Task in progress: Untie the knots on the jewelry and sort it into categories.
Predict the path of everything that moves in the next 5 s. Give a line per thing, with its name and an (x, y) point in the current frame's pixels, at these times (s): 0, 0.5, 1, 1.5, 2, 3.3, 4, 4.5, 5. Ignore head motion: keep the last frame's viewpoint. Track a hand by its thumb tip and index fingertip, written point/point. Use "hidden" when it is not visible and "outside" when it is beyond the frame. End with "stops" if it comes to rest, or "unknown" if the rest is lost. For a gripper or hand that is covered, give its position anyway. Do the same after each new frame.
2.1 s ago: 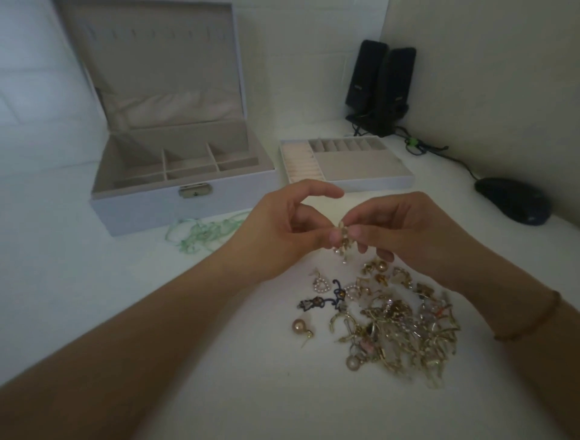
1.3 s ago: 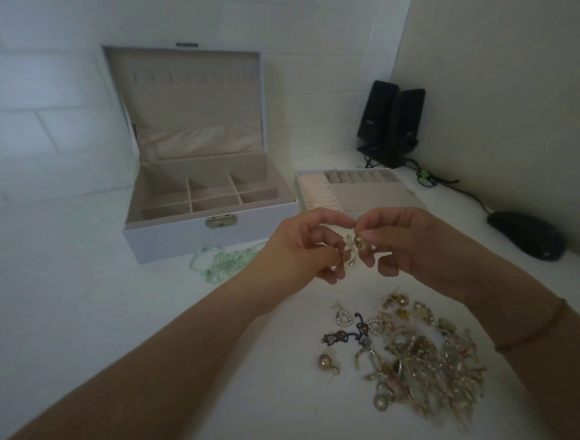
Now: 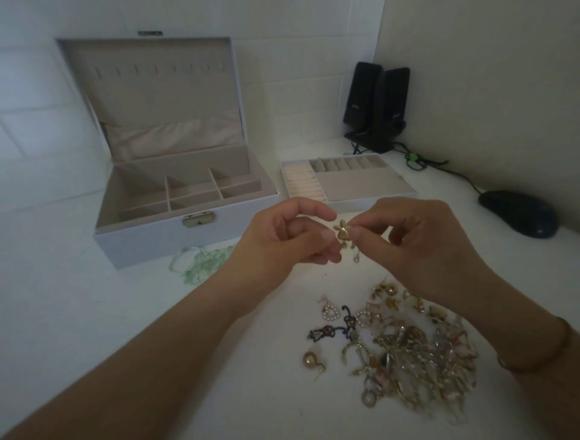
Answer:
gold flower drop earring: (343, 234) (335, 234) (333, 237) (332, 230) (334, 224) (337, 234) (337, 247) (335, 254) (329, 239)
gold flower drop earring: (353, 249) (343, 254) (343, 268) (349, 255) (359, 248) (342, 260) (347, 271) (348, 273) (340, 266)
left hand: (331, 236)/(335, 220) (333, 230)/(328, 231) (332, 233)/(331, 229) (324, 221)/(323, 220) (329, 225)/(324, 220) (338, 234)/(334, 217) (335, 250)/(335, 209) (330, 256)/(344, 229) (331, 244)/(335, 228)
right hand: (347, 230)/(340, 235) (339, 241)/(330, 238) (329, 250)/(327, 252) (346, 242)/(345, 250) (360, 236)/(358, 242) (335, 227)/(335, 235) (337, 254)/(341, 257) (335, 256)/(336, 260) (336, 245)/(327, 235)

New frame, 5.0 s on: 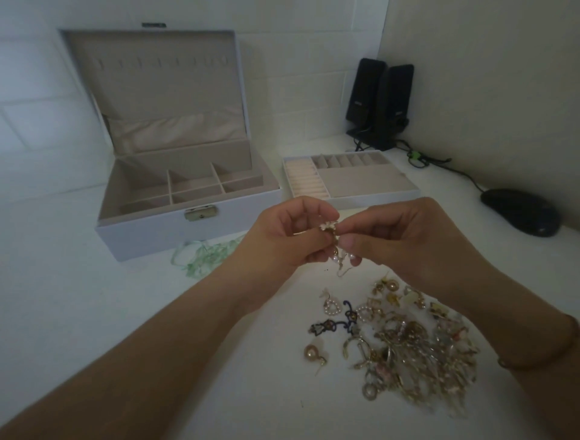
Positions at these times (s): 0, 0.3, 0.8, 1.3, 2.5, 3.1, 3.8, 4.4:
gold flower drop earring: (332, 233) (333, 232) (332, 233) (329, 232) (331, 236) (330, 247) stops
left hand: (333, 238)/(338, 222) (337, 238)/(339, 220) (336, 240)/(332, 221) (335, 237)/(325, 217) (327, 241)/(331, 221) (328, 252)/(338, 230) (326, 230)/(328, 228) (324, 228)/(331, 227)
right hand: (338, 239)/(330, 229) (341, 238)/(335, 232) (331, 233)/(326, 245) (332, 232)/(328, 239) (340, 247)/(337, 247) (344, 252)/(340, 251) (347, 226)/(346, 221) (346, 231)/(348, 237)

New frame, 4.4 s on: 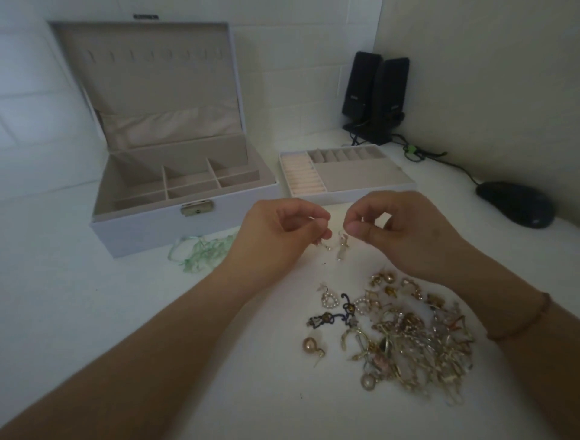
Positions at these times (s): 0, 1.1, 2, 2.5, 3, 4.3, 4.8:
gold flower drop earring: (324, 243) hidden (320, 230) stops
gold flower drop earring: (343, 245) hidden (327, 229) stops
small white earrings: hidden hidden (393, 280) (374, 238) hidden (370, 220) (369, 223)
left hand: (322, 222)/(328, 220) (323, 218)/(332, 214) (375, 280)/(384, 283) (361, 231)/(362, 237) (338, 212)/(335, 211) (279, 239)/(283, 236) (249, 203)/(269, 199)
right hand: (343, 225)/(345, 231) (370, 241)/(367, 238) (394, 274)/(391, 277) (373, 242)/(360, 228) (365, 217)/(370, 219) (360, 226)/(355, 224) (364, 228)/(354, 220)

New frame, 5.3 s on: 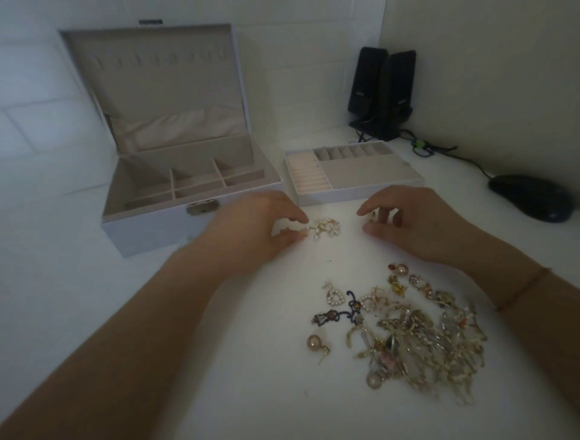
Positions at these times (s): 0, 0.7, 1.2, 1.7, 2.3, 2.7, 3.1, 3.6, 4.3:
pearl heart earring: (334, 296) (334, 296) (333, 276) (354, 234) (375, 226) (389, 221) (403, 216) stops
pearl heart earring: (368, 303) (368, 303) (369, 298) (358, 227) hidden hidden hidden (394, 221) (394, 221)
black cat earring: (328, 317) (328, 317) (328, 317) (328, 317) (328, 317) (328, 317) (335, 315) (332, 303) (326, 296)
black cat earring: (355, 308) (355, 308) (355, 308) (355, 308) (355, 308) (355, 308) (356, 307) (358, 308) (344, 269)
left hand: (303, 232)/(307, 221) (338, 289)/(349, 275) (339, 282)/(337, 272) (355, 243)/(350, 232) (318, 224)/(332, 222) (338, 257)/(345, 247) (339, 321)/(333, 300) (325, 306)/(328, 299) (325, 293)/(329, 282)
right hand: (365, 226)/(359, 214) (373, 276)/(362, 274) (357, 305)/(356, 293) (356, 227)/(351, 219) (412, 194)/(411, 191) (387, 221)/(388, 210) (355, 297)/(344, 293) (351, 311)/(350, 303) (353, 267)/(343, 257)

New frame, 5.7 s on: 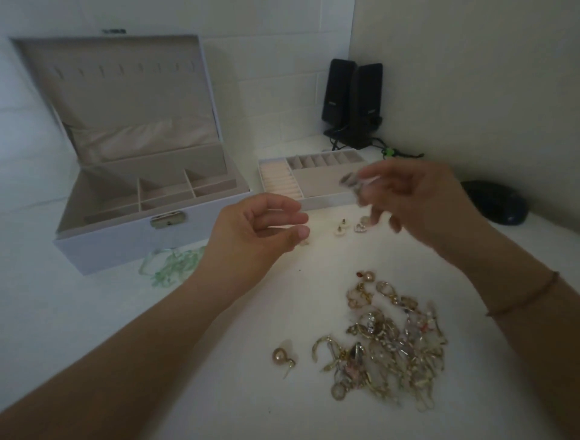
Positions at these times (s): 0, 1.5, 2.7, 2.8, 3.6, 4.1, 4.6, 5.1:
black cat earring: (350, 181) (393, 213) stops
black cat earring: (357, 187) hidden (400, 216) stops
bronze ball earring: (280, 357) (280, 357) (184, 303) stops
bronze ball earring: (369, 277) (367, 276) (191, 301) (190, 298) hidden hidden hidden hidden
gold hoop earring: (324, 347) (324, 347) (324, 347) (324, 347) (324, 347) (320, 332) (337, 300) (338, 297)
left hand: (306, 233)/(300, 212) (304, 293)/(306, 278) (176, 311)/(177, 285) (171, 305)/(178, 281) (330, 333)/(340, 313) (330, 345)/(326, 331) (344, 314)/(330, 298) (343, 306)/(330, 293)
right hand: (363, 192)/(356, 179) (362, 284)/(357, 277) (196, 310)/(199, 302) (192, 308)/(193, 295) (386, 286)/(371, 280) (399, 298)/(374, 284) (427, 314)/(409, 304) (419, 350)/(392, 351)

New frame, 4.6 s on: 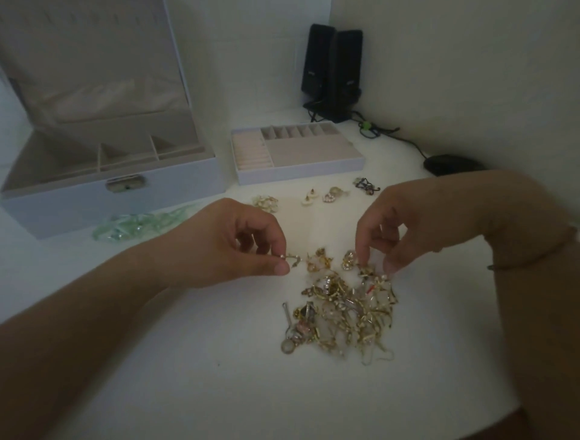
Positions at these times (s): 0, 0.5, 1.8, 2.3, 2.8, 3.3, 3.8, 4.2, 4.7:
gold hoop earring: (290, 260) (293, 258) (280, 264) (280, 266) (282, 254) (257, 238) (223, 254) stops
gold hoop earring: hidden hidden hidden (335, 286) (322, 254) (282, 224) (224, 240) (215, 251) hidden
left hand: (294, 272)/(285, 260) (295, 266)/(286, 256) (281, 246)/(294, 252) (283, 250)/(294, 255) (283, 239)/(283, 240) (253, 230)/(257, 229) (216, 235)/(221, 234) (200, 215)/(210, 207) (257, 260)/(265, 237)
right hand: (380, 276)/(363, 266) (369, 308)/(341, 308) (326, 299)/(292, 294) (331, 294)/(325, 284) (315, 245)/(306, 243) (284, 218)/(287, 208) (226, 232)/(224, 218) (210, 242)/(214, 233) (333, 254)/(324, 253)

